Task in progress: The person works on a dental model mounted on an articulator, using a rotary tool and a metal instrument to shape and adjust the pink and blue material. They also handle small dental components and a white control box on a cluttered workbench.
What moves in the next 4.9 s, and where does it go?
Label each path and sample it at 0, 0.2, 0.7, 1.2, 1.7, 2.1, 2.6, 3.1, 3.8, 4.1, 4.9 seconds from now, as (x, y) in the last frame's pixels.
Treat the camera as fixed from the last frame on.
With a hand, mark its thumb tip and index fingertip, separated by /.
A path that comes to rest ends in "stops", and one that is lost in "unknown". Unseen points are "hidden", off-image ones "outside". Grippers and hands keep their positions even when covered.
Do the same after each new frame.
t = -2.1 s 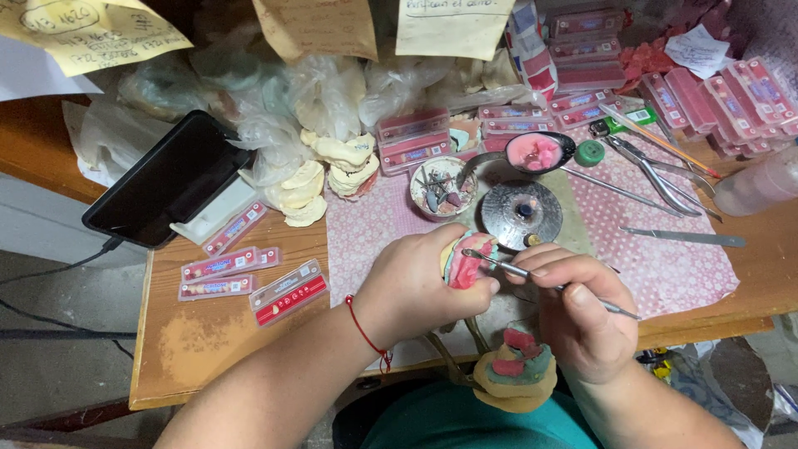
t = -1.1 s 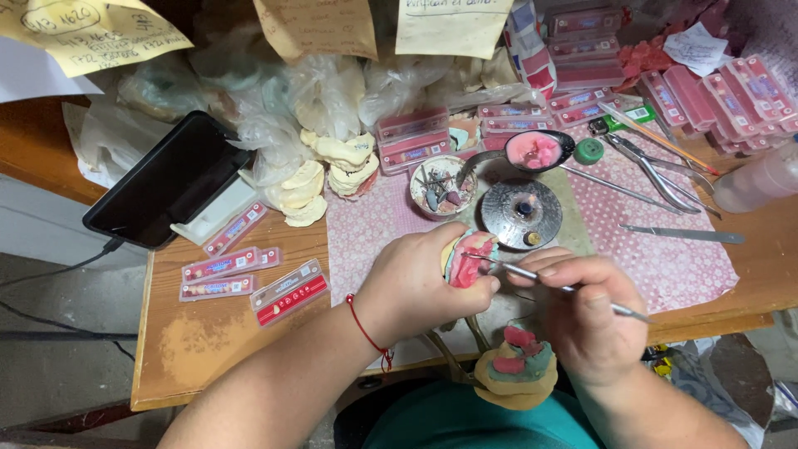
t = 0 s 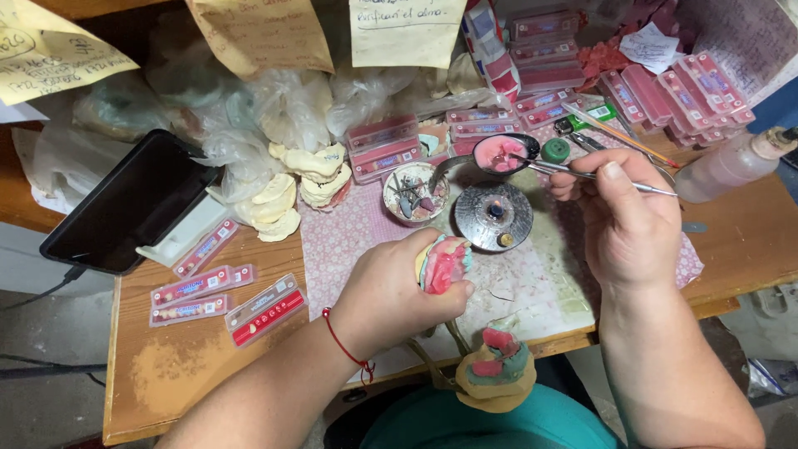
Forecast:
metal wax spatula: (591, 176) (586, 174) (582, 169) (590, 189) (545, 284) (537, 289) (571, 275) (540, 303) (519, 322) (521, 320) (517, 349)
right hand: (604, 164)/(582, 166) (601, 161)/(574, 160) (606, 159)/(572, 158) (620, 178)/(587, 180) (568, 288)/(540, 276) (561, 296)/(532, 283) (592, 280)/(555, 262) (562, 312)/(534, 293) (539, 337)/(506, 307) (542, 334)/(508, 304) (524, 354)/(503, 327)

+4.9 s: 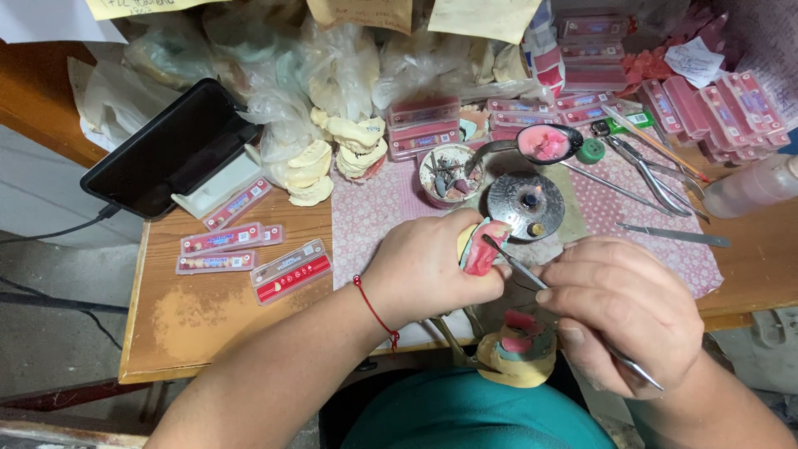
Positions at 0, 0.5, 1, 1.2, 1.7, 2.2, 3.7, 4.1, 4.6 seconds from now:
dental model on articulator: (491, 304) (492, 303) (489, 305) (478, 295) (461, 285) (447, 279) (454, 272) stops
metal wax spatula: (572, 312) (573, 305) (659, 264) (656, 194) (662, 200) (600, 232) (607, 216) stops
clear teeth case with red stripe: (291, 271) (291, 271) (291, 271) (291, 271) (291, 271) (291, 271) (290, 283) (291, 391) (632, 364)
left hand: (498, 276)/(474, 251) (496, 275)/(472, 250) (500, 275)/(470, 245) (493, 262)/(464, 241) (463, 262)/(477, 212) (441, 275)/(478, 235) (276, 314)/(273, 319) (224, 346)/(222, 339) unknown
right hand: (567, 324)/(545, 299) (577, 325)/(547, 294) (679, 281)/(647, 254) (667, 188)/(652, 178) (670, 212)/(646, 197) (602, 237)/(595, 226) (301, 373)/(295, 291) (311, 397)/(306, 370) (645, 381)/(628, 357)

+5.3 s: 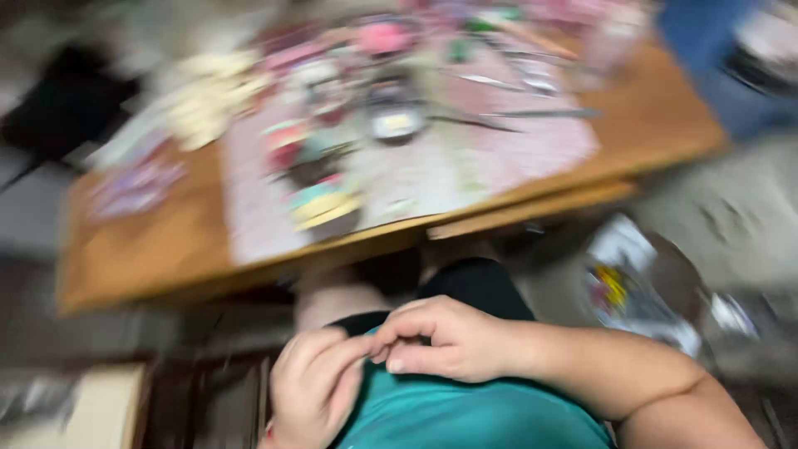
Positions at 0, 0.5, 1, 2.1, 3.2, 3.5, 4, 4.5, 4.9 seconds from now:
dark rotary handpiece with pink bit: outside outside outside (172, 353) (203, 364) (197, 381) (204, 381) (213, 375) (213, 375)
left hand: (352, 359)/(362, 341) outside outside outside outside outside outside outside outside
right hand: (389, 355)/(373, 349) outside outside (57, 435)/(77, 447) outside outside outside/(141, 445) outside/(155, 438) outside/(154, 436)

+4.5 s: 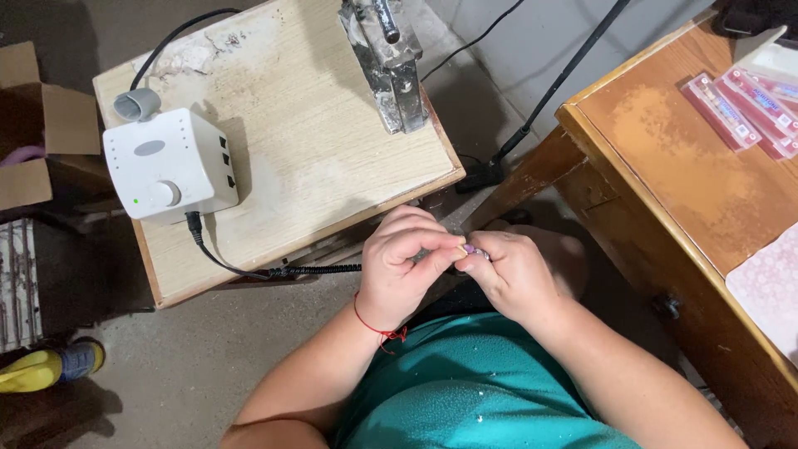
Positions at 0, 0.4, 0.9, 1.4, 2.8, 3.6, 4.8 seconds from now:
dark rotary handpiece with pink bit: (485, 254) (485, 254) (484, 253) (485, 250) (487, 254) (489, 255) (514, 253)

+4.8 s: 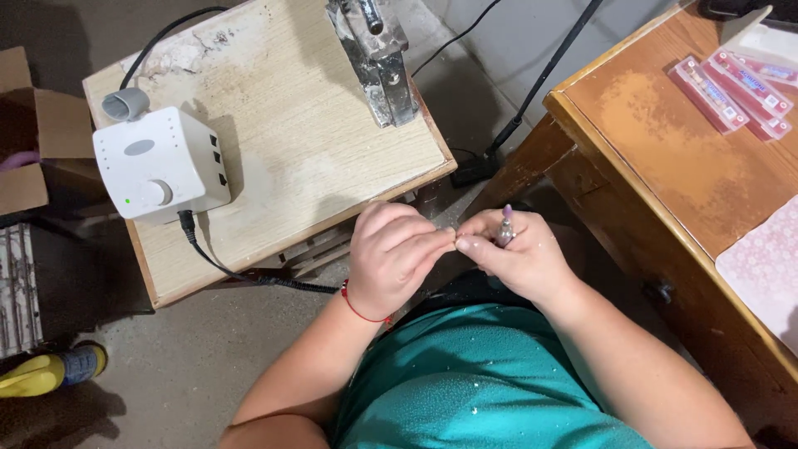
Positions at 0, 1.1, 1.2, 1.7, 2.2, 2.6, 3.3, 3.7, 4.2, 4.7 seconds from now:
dark rotary handpiece with pink bit: (504, 241) (489, 241) (489, 251) (499, 250) (510, 274) (257, 162) (651, 285) hidden hidden hidden
left hand: (453, 238)/(457, 232) (383, 232)/(383, 231) (310, 206)/(311, 210) (229, 211)/(244, 211) (476, 331)/(480, 327) (292, 193)/(285, 188) outside outside outside outside
right hand: (459, 244)/(458, 244) (479, 250)/(494, 222) (485, 262)/(503, 230) (465, 257)/(485, 228) (445, 255)/(466, 193) (525, 267)/(501, 229) outside outside outside outside

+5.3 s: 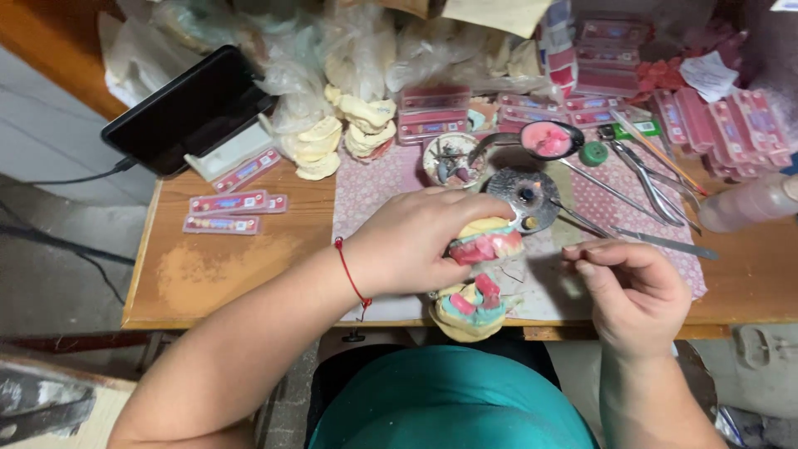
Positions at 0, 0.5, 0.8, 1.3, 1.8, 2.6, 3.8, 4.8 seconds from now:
dental model on articulator: (476, 277) (496, 287) (496, 288) (495, 291) (494, 291) (437, 260) stops
small artificial tooth: hidden (559, 268) (518, 301) (514, 294) (521, 284) hidden hidden hidden
left hand: (465, 268)/(507, 217) (489, 272)/(529, 228) (486, 278)/(526, 226) (479, 283)/(524, 231) (478, 284)/(521, 234) (413, 259)/(424, 191) (434, 312)/(433, 277) (438, 320)/(422, 294)
right hand: (582, 264)/(594, 261) (574, 304)/(568, 294) (526, 299)/(528, 300) (518, 299)/(517, 294) (526, 303)/(524, 293) (480, 297)/(473, 258) (469, 312)/(486, 272) (474, 314)/(507, 279)

